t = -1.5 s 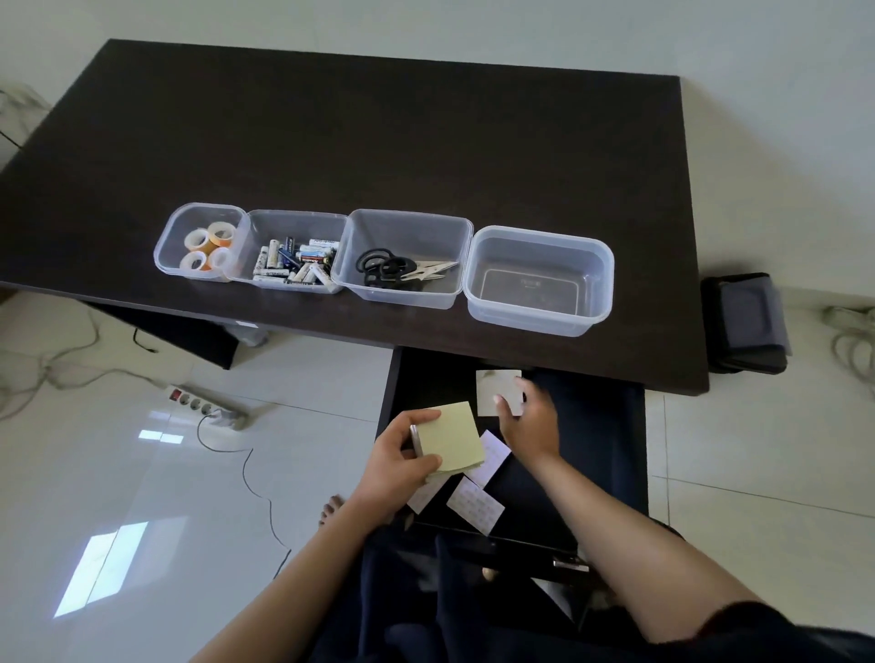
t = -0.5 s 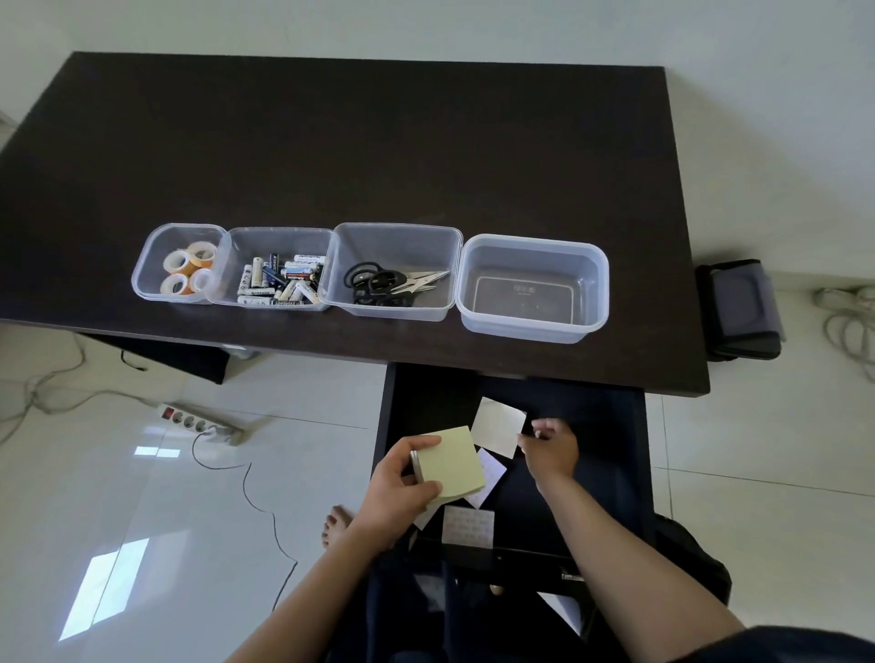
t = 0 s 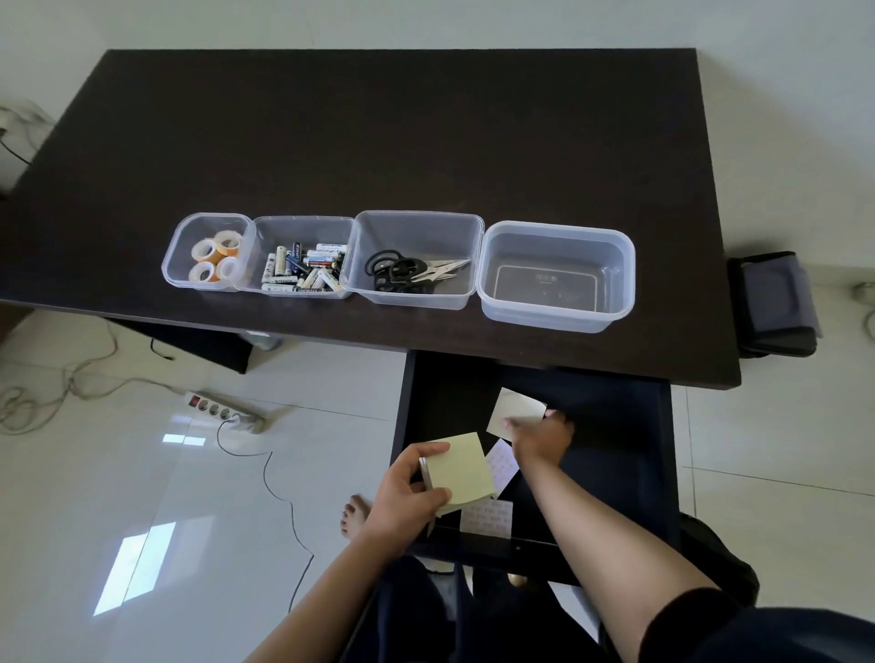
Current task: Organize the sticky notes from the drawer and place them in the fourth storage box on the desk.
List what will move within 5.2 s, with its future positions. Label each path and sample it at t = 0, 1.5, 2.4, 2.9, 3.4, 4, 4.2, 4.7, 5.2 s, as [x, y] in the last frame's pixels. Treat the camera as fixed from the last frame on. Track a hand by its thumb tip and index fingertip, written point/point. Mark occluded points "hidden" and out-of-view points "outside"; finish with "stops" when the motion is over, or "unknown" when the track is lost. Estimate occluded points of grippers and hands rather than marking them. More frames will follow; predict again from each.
stack of yellow sticky notes: [459, 472] [496, 462] [506, 454] [481, 445] [500, 454] [489, 475] [486, 475] [440, 499] [410, 527]
cream square sticky note pad: [515, 414] [510, 417] [503, 414] [505, 422] [505, 419] [490, 435] [488, 437] [434, 465] [405, 490]
left hand: [449, 495]/[450, 451] [495, 466]/[500, 420] [492, 428]/[496, 391] [479, 473]/[486, 389] [481, 470]/[481, 383] [478, 442]/[467, 380] [480, 447]/[464, 382] [424, 481]/[426, 426] [398, 507]/[398, 451]
right hand: [501, 422]/[537, 418] [508, 440]/[529, 433] [532, 402]/[545, 380] [525, 416]/[536, 412] [534, 410]/[541, 414] [510, 434]/[527, 418] [494, 441]/[512, 404] [517, 471]/[515, 443] [515, 474]/[495, 449]

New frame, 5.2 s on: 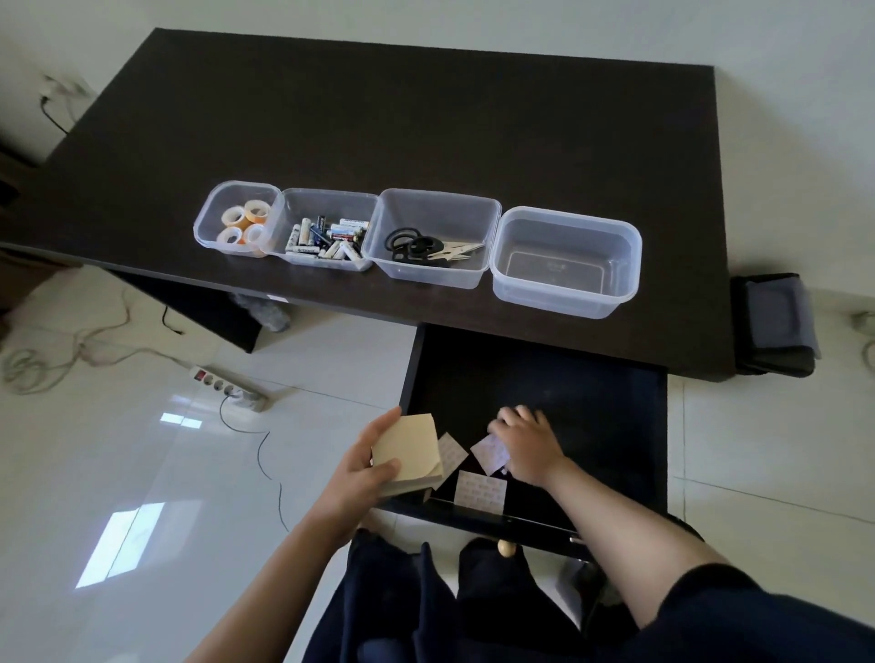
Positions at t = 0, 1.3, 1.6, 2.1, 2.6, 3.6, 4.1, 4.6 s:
stack of yellow sticky notes: [409, 483] [491, 481] [486, 475] [488, 468] [471, 449] [410, 477] [425, 471] [468, 460]
cream square sticky note pad: [407, 448] [469, 445] [467, 442] [522, 422] [492, 413] [429, 443] [444, 438] [492, 444]
pink sticky note pad: [491, 452] [502, 431] [499, 422] [492, 423] [468, 411] [402, 441] [418, 435] [453, 423]
lilac sticky note pad: [480, 492] [480, 492] [480, 492] [480, 492] [480, 492] [479, 491] [487, 404] [476, 415]
left hand: [399, 464]/[403, 412] [463, 477]/[491, 396] [466, 486]/[483, 385] [480, 461]/[484, 375] [455, 415]/[467, 369] [386, 441]/[410, 418] [402, 436]/[427, 413] [454, 409]/[478, 401]
right hand: [511, 454]/[493, 430] [539, 422]/[506, 421] [501, 437]/[512, 410] [492, 439]/[505, 405] [492, 408]/[500, 387] [492, 493]/[493, 482] [510, 422]/[517, 411] [510, 400]/[510, 389]

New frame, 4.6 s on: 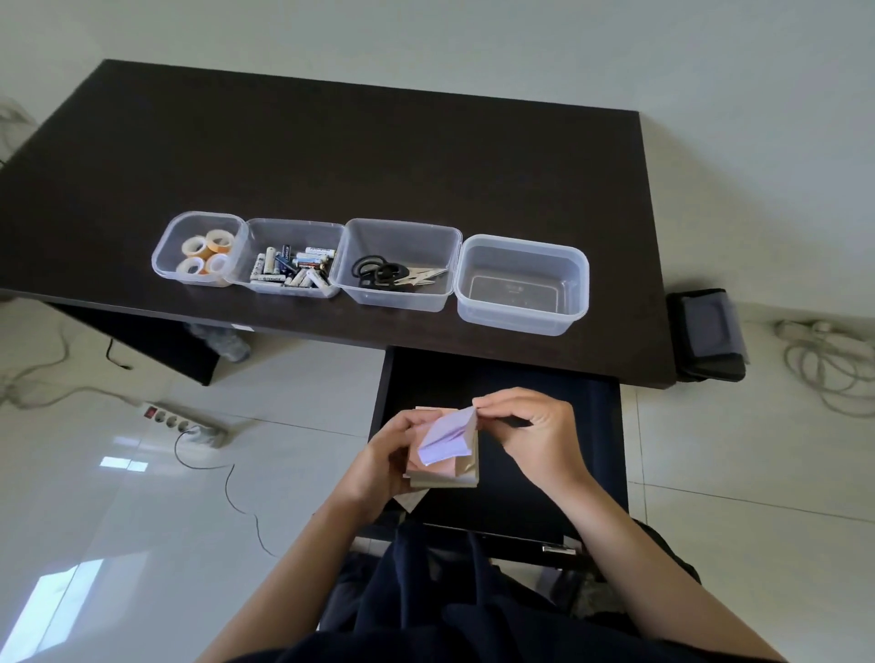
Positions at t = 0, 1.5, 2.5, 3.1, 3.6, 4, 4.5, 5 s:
stack of yellow sticky notes: [443, 481] [444, 485] [440, 483] [398, 528] [371, 526] [406, 502] [439, 481] [466, 448]
cream square sticky note pad: [465, 463] [468, 448] [458, 430] [414, 494] [389, 489] [427, 472] [457, 436] [492, 395]
lilac sticky note pad: [448, 436] [436, 440] [433, 440] [388, 478] [363, 477] [401, 457] hidden hidden
lilac sticky note pad: [410, 500] [410, 500] [410, 500] [424, 475] [428, 488] [456, 437] [456, 432] [482, 404]
left hand: [427, 432]/[449, 423] [425, 425]/[421, 385] [424, 440]/[413, 396] [381, 473]/[392, 451] [354, 476]/[367, 453] [392, 451]/[403, 427] [435, 434]/[431, 394] [454, 397]/[446, 353]
right hand: [479, 420]/[479, 410] [472, 416]/[479, 388] [450, 443]/[464, 424] [429, 489]/[430, 446] [439, 496]/[442, 469] [466, 436]/[469, 429] [437, 466]/[447, 439] [467, 396]/[500, 357]

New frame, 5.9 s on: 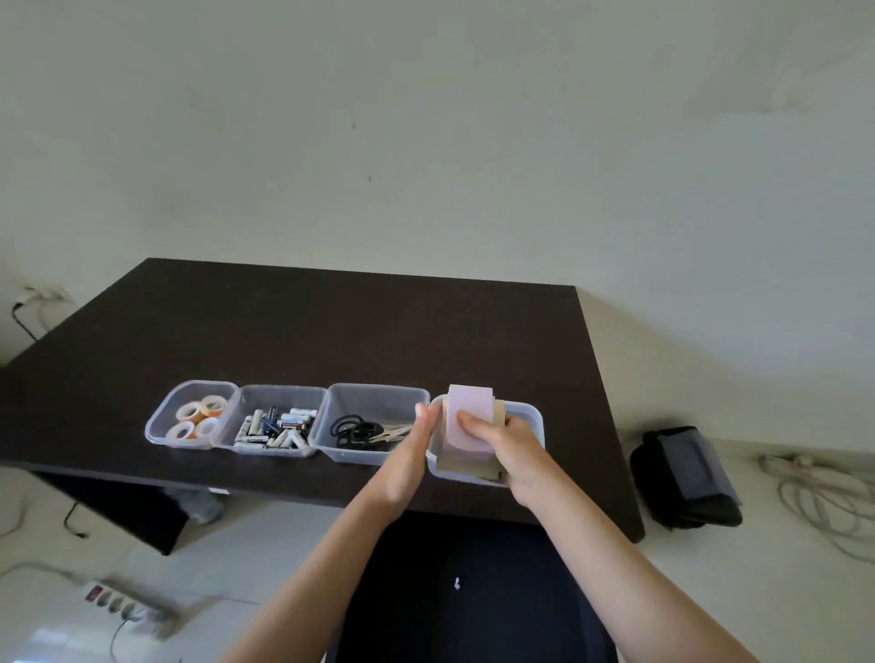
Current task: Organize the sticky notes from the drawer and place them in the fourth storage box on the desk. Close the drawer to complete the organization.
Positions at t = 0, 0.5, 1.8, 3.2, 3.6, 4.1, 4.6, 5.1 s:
stack of yellow sticky notes: [468, 468] [460, 460] [453, 461] stops
cream square sticky note pad: [496, 418] [475, 417] [471, 431] hidden [467, 437] stops
lilac sticky note pad: [470, 417] [449, 423] stops
black desk drawer: [474, 601] [474, 601] [474, 601] [474, 601] [474, 601] [484, 618] [484, 616] [481, 571]
left hand: [430, 404]/[470, 405] [435, 451]/[427, 419] [430, 449]/[424, 419] [434, 478]/[422, 436] [368, 566]/[358, 520] outside outside [357, 632]/[335, 601]
right hand: [451, 411]/[465, 420] [439, 417]/[454, 427] [455, 430]/[472, 441] [450, 413]/[451, 422] [466, 461]/[460, 455] outside outside [441, 648]/[535, 658]

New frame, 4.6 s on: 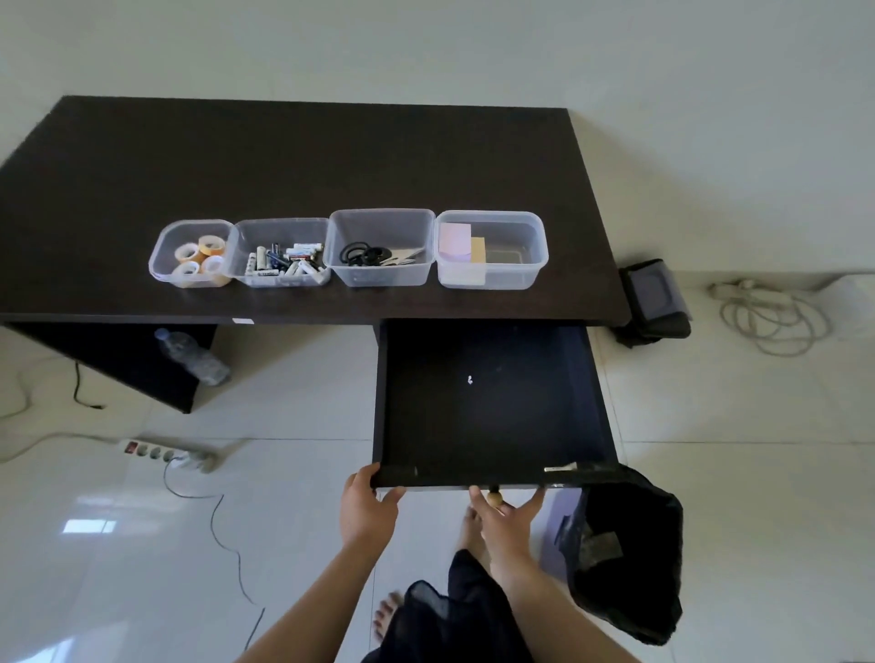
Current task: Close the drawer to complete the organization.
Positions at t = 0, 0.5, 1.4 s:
black desk drawer: [492, 402] [486, 375] [444, 371]
left hand: [399, 485]/[377, 464] [399, 408]/[374, 392] [401, 335]/[389, 332]
right hand: [472, 493]/[535, 486] [469, 411]/[542, 411] [465, 338]/[476, 340]

